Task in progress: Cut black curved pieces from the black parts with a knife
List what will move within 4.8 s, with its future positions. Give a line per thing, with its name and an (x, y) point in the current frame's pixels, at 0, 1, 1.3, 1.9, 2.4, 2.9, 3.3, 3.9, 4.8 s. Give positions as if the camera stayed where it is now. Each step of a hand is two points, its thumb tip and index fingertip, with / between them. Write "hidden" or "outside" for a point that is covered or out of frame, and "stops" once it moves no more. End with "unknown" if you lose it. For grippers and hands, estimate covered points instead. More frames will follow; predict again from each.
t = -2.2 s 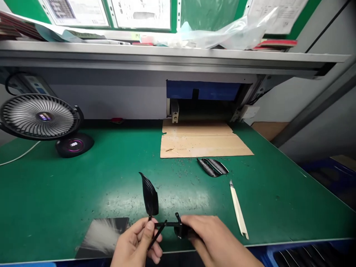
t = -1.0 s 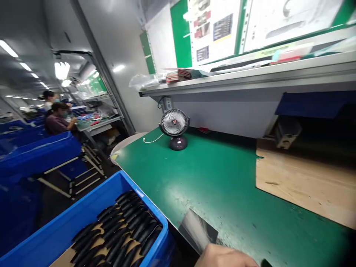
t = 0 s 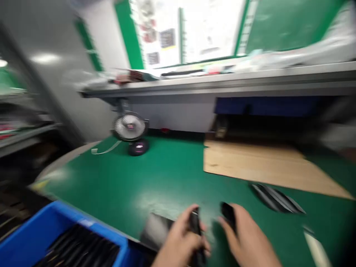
cream utility knife: (317, 248) outside (233, 264) outside (269, 252) (288, 253) outside (237, 260) (278, 200)
black curved plastic piece: (196, 234) (201, 232) (200, 230) (199, 230) (211, 207) stops
black curved plastic piece: hidden (247, 222) (247, 222) (247, 222) (247, 222) (219, 235) (213, 230) (216, 233) (204, 201)
left hand: (211, 238)/(204, 209) (196, 201)/(202, 209) (194, 201)/(204, 215) (195, 203)/(200, 209) (209, 188)/(208, 186) (215, 196)/(223, 205) (198, 191)/(206, 204) (200, 194)/(209, 211) (201, 183)/(201, 182)

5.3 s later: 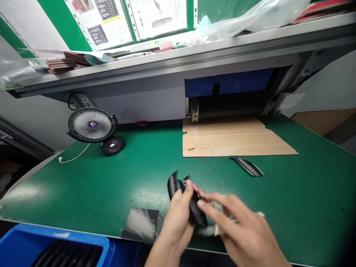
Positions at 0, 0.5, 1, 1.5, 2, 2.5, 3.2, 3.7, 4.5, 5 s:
cream utility knife: (222, 229) (200, 234) (211, 247) (198, 228) (212, 228) (225, 244) (215, 233) (230, 215) (264, 170) (207, 237)
black curved plastic piece: (194, 205) (170, 209) (175, 222) (175, 219) (180, 224) (172, 213) (180, 209) (205, 197) (237, 183) (237, 183)
black curved plastic piece: (249, 167) (249, 167) (249, 167) (249, 167) (249, 167) (249, 167) (249, 167) (249, 167) (245, 164) (176, 218)
left hand: (189, 179)/(197, 189) (158, 187)/(159, 198) (156, 197)/(155, 223) (162, 196)/(158, 220) (166, 195)/(162, 216) (165, 190)/(159, 201) (172, 190)/(168, 199) unknown
right hand: (221, 221)/(202, 208) (202, 237)/(191, 221) (194, 232)/(189, 249) (204, 234)/(197, 224) (195, 223)/(196, 234) (207, 226)/(215, 258) (207, 219)/(201, 208) (210, 205)/(207, 212) (260, 171)/(260, 173) (207, 241)/(195, 217)

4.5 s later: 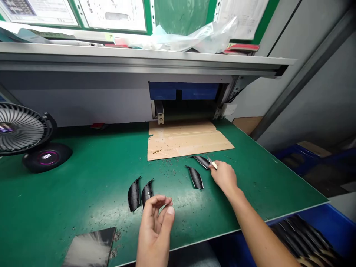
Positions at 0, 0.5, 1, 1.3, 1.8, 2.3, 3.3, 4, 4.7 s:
cream utility knife: (214, 165) (164, 240) (167, 250) (159, 240) (175, 236) (202, 204) (212, 203) stops
black curved plastic piece: (134, 195) (134, 195) (134, 195) (134, 195) (134, 195) (134, 195) outside (108, 261) outside
black curved plastic piece: (202, 162) (129, 233) (123, 248) (128, 245) (136, 234) (184, 185) stops
left hand: (170, 205)/(162, 198) (103, 205)/(104, 231) (89, 223)/(95, 256) (91, 223)/(98, 255) (114, 208)/(113, 234) (128, 214)/(121, 199) outside/(77, 257) outside outside
right hand: (211, 167)/(212, 168) (160, 245)/(152, 224) (152, 247)/(144, 237) (157, 243)/(143, 239) (166, 241)/(161, 219) (193, 200)/(197, 192) outside/(126, 246) outside/(92, 244) outside/(77, 260)

